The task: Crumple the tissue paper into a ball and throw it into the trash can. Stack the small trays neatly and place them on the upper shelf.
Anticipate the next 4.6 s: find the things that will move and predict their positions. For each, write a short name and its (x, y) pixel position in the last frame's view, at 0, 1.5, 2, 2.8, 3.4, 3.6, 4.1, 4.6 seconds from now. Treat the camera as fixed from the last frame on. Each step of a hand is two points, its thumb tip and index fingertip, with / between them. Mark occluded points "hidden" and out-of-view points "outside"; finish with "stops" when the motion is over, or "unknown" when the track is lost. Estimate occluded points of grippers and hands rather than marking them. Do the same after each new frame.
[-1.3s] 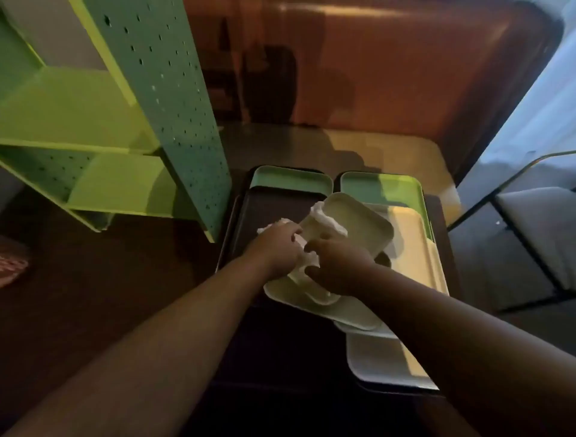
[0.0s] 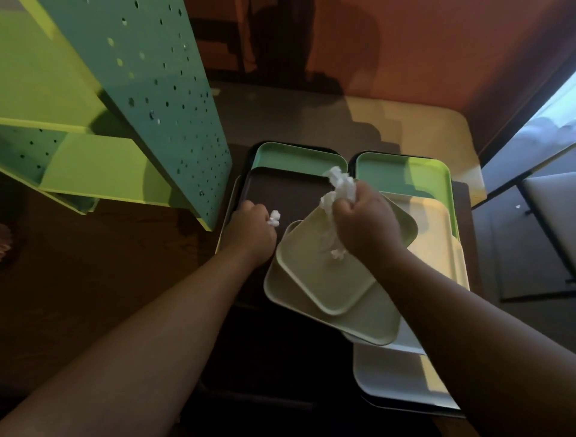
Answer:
white tissue paper: (338, 196) outside (561, 370) (503, 436) (445, 426) (445, 426) (445, 426) hidden
white tissue paper: (274, 218) hidden hidden hidden (444, 427) (444, 427) (444, 427) hidden
left hand: (270, 221)/(266, 222) outside outside outside outside outside outside (372, 309)/(378, 274)
right hand: (339, 196)/(340, 201) outside outside outside outside outside outside (412, 321)/(413, 306)

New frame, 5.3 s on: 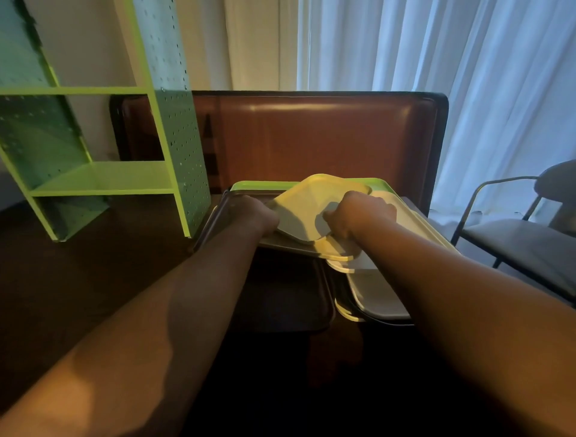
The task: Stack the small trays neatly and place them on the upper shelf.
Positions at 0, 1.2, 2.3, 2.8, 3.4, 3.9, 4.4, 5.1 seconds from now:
small pale yellow tray: (315, 205) (299, 216) (260, 224) (247, 221) (259, 200) (372, 214) (384, 229) (362, 208)
small pale yellow tray: (326, 246) (307, 251) (265, 257) hidden hidden (379, 254) (387, 267) (364, 248)
small brown tray: (275, 239) (275, 239) (275, 239) (239, 225) (253, 207) (376, 216) (395, 232) (375, 216)
small white tray: (378, 239) (378, 239) (378, 239) (378, 239) (378, 239) (378, 239) (378, 239) (363, 260)
left hand: (276, 220)/(258, 219) (264, 221)/(266, 223) (223, 224)/(213, 224) unknown
right hand: (329, 223)/(345, 218) (335, 209)/(346, 225) (288, 230)/(294, 227) (283, 235)/(284, 236) (298, 208)/(311, 215) (405, 218)/(419, 227) (429, 243)/(430, 238) (398, 220)/(399, 221)

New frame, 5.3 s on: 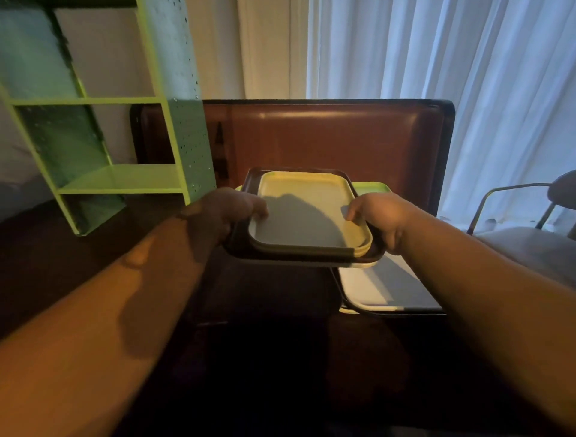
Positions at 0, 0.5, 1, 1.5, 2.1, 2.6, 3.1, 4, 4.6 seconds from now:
small pale yellow tray: (306, 212) (263, 255) (270, 252) (393, 233) (407, 255) (415, 252) (401, 197) (378, 204) (370, 186)
small pale yellow tray: (309, 251) (339, 258) (370, 265) (402, 272) (419, 305) (427, 297) (410, 237) (386, 236) (377, 219)
small brown tray: (302, 220) (260, 263) (267, 260) (389, 240) (402, 259) (409, 257) (395, 202) (375, 208) (365, 190)
small white tray: (306, 264) (242, 326) (248, 321) (413, 296) (439, 321) (442, 311) (414, 230) (381, 220) (370, 204)
small brown tray: (275, 293) (275, 293) (279, 296) (397, 284) (404, 318) (410, 311) (398, 291) (382, 262) (369, 244)
small white tray: (389, 284) (389, 284) (389, 284) (389, 284) hidden hidden hidden (381, 250) (339, 245)
small green tray: (371, 188) (371, 188) (371, 188) (371, 188) (371, 188) (371, 188) (373, 210) (376, 252) (368, 236)
left hand: (270, 219)/(258, 220) (224, 266)/(213, 271) (229, 260)/(217, 264) (350, 235)/(333, 239) (369, 258)/(353, 252) (379, 252)/(363, 249) (365, 201)/(350, 203) (347, 206)/(338, 209) (338, 193)/(329, 195)
right hand: (344, 220)/(347, 219) (313, 258)/(306, 260) (316, 258)/(315, 252) (429, 237)/(435, 241) (446, 253)/(447, 258) (457, 250)/(453, 255) (435, 202)/(438, 204) (405, 206)/(405, 210) (394, 189)/(393, 192)

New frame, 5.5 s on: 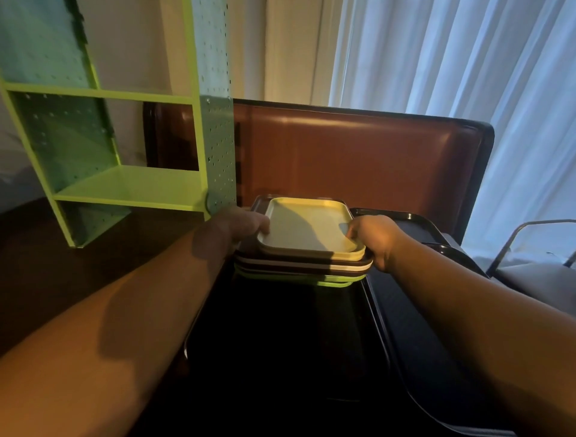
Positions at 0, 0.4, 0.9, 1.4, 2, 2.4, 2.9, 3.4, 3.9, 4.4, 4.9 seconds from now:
small pale yellow tray: (310, 227) (303, 232) (304, 232) (300, 222) (319, 220) (326, 242) (323, 280) (324, 287) (319, 270) (368, 107) hidden
small brown tray: (304, 232) (298, 238) (298, 237) (296, 227) (309, 209) (324, 207) (322, 241) (324, 244) (318, 227) (365, 69) hidden
small white tray: (304, 265) (298, 277) (297, 278) (295, 264) (302, 221) (308, 182) (319, 112) (321, 108) (315, 103) outside outside
small brown tray: (304, 269) (301, 275) (297, 282) (295, 269) hidden hidden hidden hidden hidden hidden outside
small white tray: (304, 273) (301, 279) (297, 285) (295, 274) hidden hidden hidden hidden hidden hidden outside
small green tray: (302, 278) (295, 285) (296, 288) (296, 278) (313, 175) (333, 63) (324, 99) hidden hidden hidden outside
small green tray: (302, 282) (296, 288) (296, 291) (296, 281) (313, 174) (334, 51) (325, 89) hidden hidden hidden outside
left hand: (271, 234)/(260, 232) (267, 234)/(258, 232) (270, 235)/(257, 237) (260, 224)/(256, 237) (283, 222)/(262, 221) (276, 252)/(252, 231) (271, 286)/(236, 233) (272, 267)/(254, 233) (267, 253)/(252, 219) (305, 110)/(303, 120) outside
right hand: (349, 237)/(345, 236) (339, 241)/(336, 243) (334, 241)/(335, 242) (331, 226)/(329, 233) (356, 219)/(349, 214) (357, 226)/(370, 204) (355, 256)/(375, 220) (361, 249)/(369, 213) (348, 241)/(366, 212) (390, 82)/(377, 124) outside

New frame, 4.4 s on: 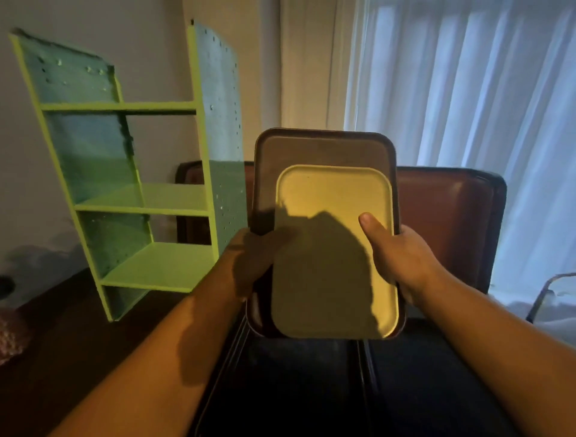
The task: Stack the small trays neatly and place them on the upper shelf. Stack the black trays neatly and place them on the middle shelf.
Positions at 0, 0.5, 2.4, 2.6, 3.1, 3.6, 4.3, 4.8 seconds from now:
small pale yellow tray: (335, 250) outside (117, 49) (109, 40) (81, 11) hidden hidden hidden
small brown tray: (326, 232) outside (108, 45) (99, 35) (46, 11) hidden hidden hidden
small white tray: (310, 141) (325, 14) (153, 118) (145, 112) hidden hidden hidden hidden
small brown tray: hidden (326, 22) (152, 122) (145, 116) hidden hidden hidden hidden
small white tray: hidden (326, 28) (152, 125) (144, 120) hidden hidden hidden hidden
small green tray: hidden (326, 36) (151, 129) (144, 124) hidden hidden hidden hidden
small green tray: hidden (327, 43) (151, 134) (143, 129) hidden hidden hidden hidden
large black tray: (441, 387) hidden hidden hidden hidden (448, 414) outside (404, 366)
left hand: (294, 231)/(294, 234) outside (105, 68)/(106, 81) (105, 58)/(108, 69) outside (396, 290)/(376, 279) (390, 343)/(389, 359) (371, 301)/(353, 299)
right hand: (360, 213)/(360, 229) outside (176, 78)/(188, 90) (163, 66)/(182, 73) outside (460, 276)/(466, 262) (529, 390)/(514, 379) (468, 335)/(462, 326)

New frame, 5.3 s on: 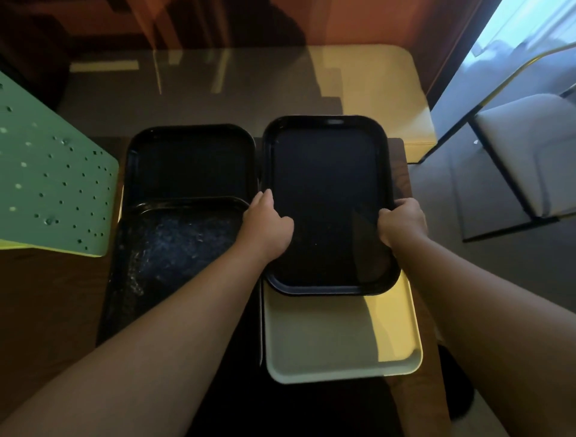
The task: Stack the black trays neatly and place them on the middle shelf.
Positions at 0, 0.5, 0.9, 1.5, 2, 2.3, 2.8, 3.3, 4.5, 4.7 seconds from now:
large black tray: (329, 205) (347, 208) (297, 258) (175, 310) (177, 314) (173, 312) (198, 215) (191, 211) (63, 366) outside
large black tray: (330, 180) (342, 206) (296, 245) hidden hidden hidden hidden hidden (175, 385) (124, 424)
large black tray: (180, 270) (180, 270) (180, 270) (187, 284) (193, 296) (197, 303) (216, 216) hidden (173, 396) outside
large black tray: (191, 164) (191, 164) (191, 164) (191, 164) (191, 164) (191, 164) (191, 164) hidden outside outside
left hand: (283, 217)/(264, 186) (289, 209)/(268, 190) (217, 271)/(221, 256) (89, 328)/(93, 302) (92, 327)/(94, 296) (93, 322)/(104, 307) (112, 235)/(118, 216) (140, 242)/(105, 218) outside outside
right hand: (383, 213)/(398, 199) (417, 199)/(422, 197) (375, 249)/(379, 241) (247, 314)/(261, 301) (246, 330)/(259, 306) (254, 326)/(253, 302) (258, 227)/(267, 211) (252, 214)/(265, 197) (228, 374)/(210, 384) unknown

